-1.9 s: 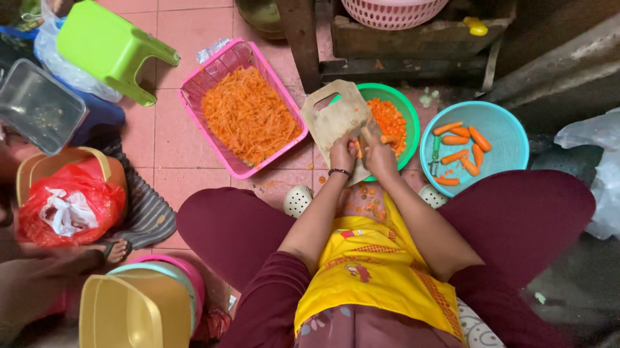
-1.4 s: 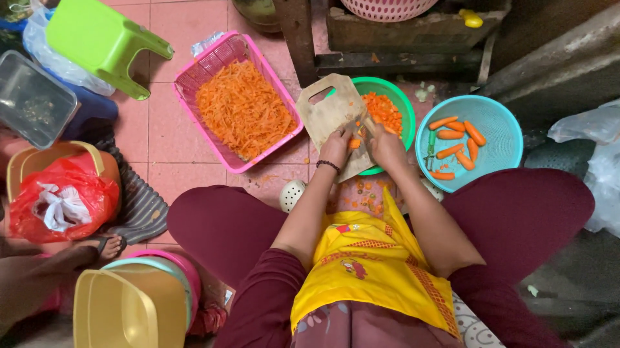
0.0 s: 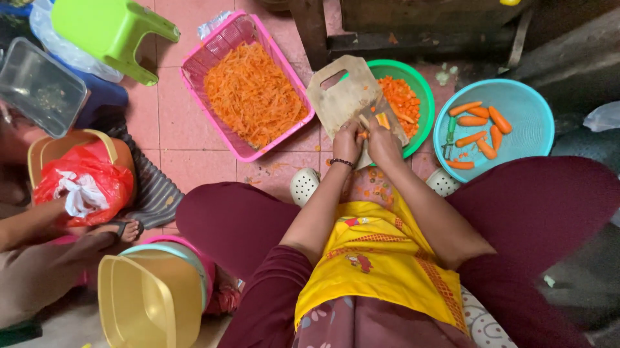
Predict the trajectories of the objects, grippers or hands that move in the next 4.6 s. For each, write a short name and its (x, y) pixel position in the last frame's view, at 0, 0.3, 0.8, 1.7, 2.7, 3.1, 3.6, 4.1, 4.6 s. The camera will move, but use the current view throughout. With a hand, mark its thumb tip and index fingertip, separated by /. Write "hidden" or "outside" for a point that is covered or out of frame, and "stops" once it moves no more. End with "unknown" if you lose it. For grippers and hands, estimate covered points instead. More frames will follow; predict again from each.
crinkle cutter with wooden handle: (364, 122) (365, 120) (374, 116) (365, 130) (361, 122) (384, 115) (363, 125) (362, 119) (363, 120)
peeled carrot: (363, 134) (362, 135) (361, 134) (343, 115) (361, 136) (360, 145) (362, 138) stops
left hand: (362, 137)/(360, 133) (359, 137)/(358, 134) (364, 135)/(360, 132) (337, 119)/(338, 108) (356, 133)/(357, 129) (361, 144)/(365, 138) (363, 143)/(362, 134) (360, 132)/(359, 130) (356, 137)/(355, 135)
right hand: (372, 137)/(372, 125) (373, 137)/(375, 126) (377, 128)/(382, 117) (366, 143)/(370, 139) (363, 139)/(371, 127) (388, 127)/(395, 116) (370, 141)/(370, 128) (370, 135)/(370, 125) (370, 136)/(373, 123)

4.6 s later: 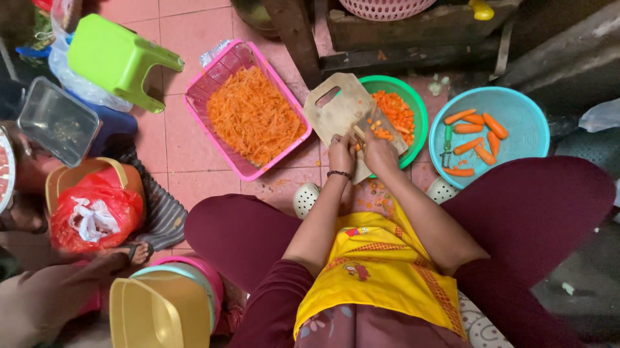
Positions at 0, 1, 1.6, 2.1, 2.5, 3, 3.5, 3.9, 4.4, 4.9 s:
crinkle cutter with wooden handle: (358, 131) (424, 108) (375, 132) (366, 134) (364, 130) (361, 129) (356, 130) (362, 135) (359, 133) (355, 140)
cut carrot piece: (403, 130) hidden (358, 120) (361, 151) (358, 150) (358, 149) (357, 149) (358, 150) (354, 151) (350, 149)
left hand: (354, 149)/(353, 146) (392, 117)/(394, 116) (344, 120)/(347, 111) (356, 145)/(353, 138) (353, 146)/(352, 139) (353, 146)/(354, 138) (353, 147)/(353, 140) (355, 144)/(353, 138) (353, 147)/(351, 142) (352, 148)/(353, 144)
right hand: (367, 146)/(368, 134) (427, 120)/(433, 112) (382, 138)/(385, 132) (368, 146)/(368, 134) (369, 146)/(370, 127) (367, 144)/(368, 127) (364, 145)/(370, 122) (363, 146)/(369, 132) (360, 144)/(363, 128) (357, 153)/(363, 144)

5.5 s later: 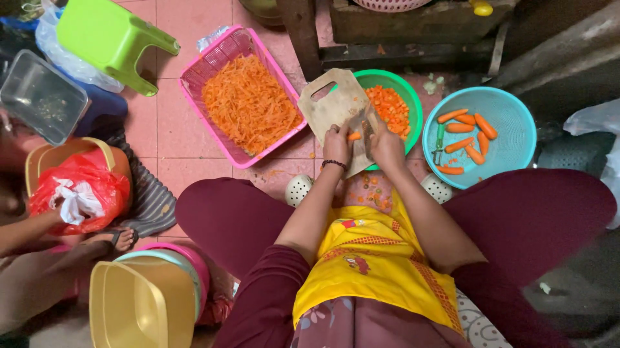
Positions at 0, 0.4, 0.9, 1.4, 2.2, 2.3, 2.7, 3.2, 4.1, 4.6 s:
crinkle cutter with wooden handle: (369, 126) (360, 129) (355, 129) (358, 128) (357, 132) (356, 131) (360, 132) (406, 115) (376, 114) (363, 122)
thin carrot strip: (377, 125) (377, 125) (377, 125) (377, 125) (377, 125) (377, 125) (377, 125) (371, 128) (361, 134) (358, 136)
left hand: (351, 141)/(349, 132) (355, 144)/(356, 137) (354, 141)/(353, 138) (355, 144)/(353, 141) (354, 146)/(352, 140) (351, 142)/(352, 136) (349, 140)/(347, 136) (382, 117)/(375, 104) (354, 142)/(349, 139) (354, 141)/(357, 136)
right hand: (372, 136)/(377, 130) (366, 144)/(367, 133) (360, 145)/(364, 130) (366, 141)/(368, 130) (364, 142)/(364, 137) (360, 144)/(363, 136) (361, 139)/(365, 129) (408, 117)/(418, 108) (377, 126)/(381, 121) (370, 137)/(371, 131)

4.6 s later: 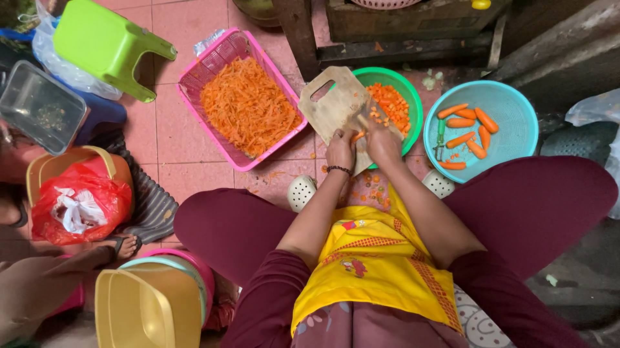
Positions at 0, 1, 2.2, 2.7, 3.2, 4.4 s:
crinkle cutter with wooden handle: (362, 121) (357, 125) (350, 139) (352, 131) (361, 124) (389, 92)
left hand: (354, 140)/(357, 135) (354, 139)/(352, 133) (353, 149)/(351, 125) (354, 146)/(352, 125) (355, 139)/(353, 130) (333, 136)/(305, 114)
right hand: (370, 135)/(371, 130) (364, 137)/(362, 132) (361, 143)/(353, 138) (367, 136)/(365, 132) (368, 139)/(370, 131) (391, 102)/(396, 93)

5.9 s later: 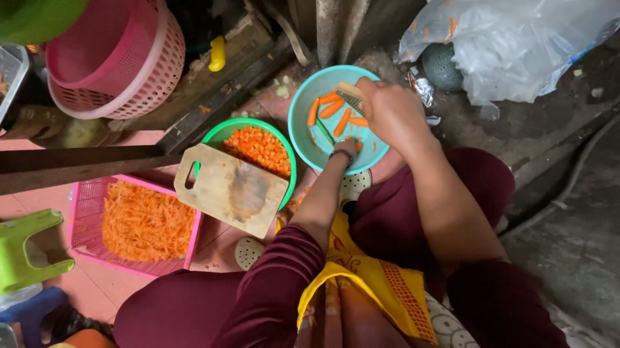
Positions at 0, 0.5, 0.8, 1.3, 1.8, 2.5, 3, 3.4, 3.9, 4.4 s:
crinkle cutter with wooden handle: (351, 97) (282, 111) (226, 178) (236, 185) stops
peeled carrot: (356, 146) (250, 162) (200, 191) (197, 191) (194, 189) (195, 189) (196, 189) stops
left hand: (354, 153)/(351, 143) (254, 170)/(250, 158) (212, 195)/(197, 188) (240, 189)/(213, 180) stops
right hand: (366, 105)/(366, 98) (299, 118)/(300, 113) (233, 179)/(235, 172) (333, 103)/(338, 104) (341, 108)/(342, 104) (350, 128)/(348, 126) (336, 143)/(332, 138) (343, 143)/(346, 143) (337, 145)/(335, 146) (331, 151)/(339, 150)

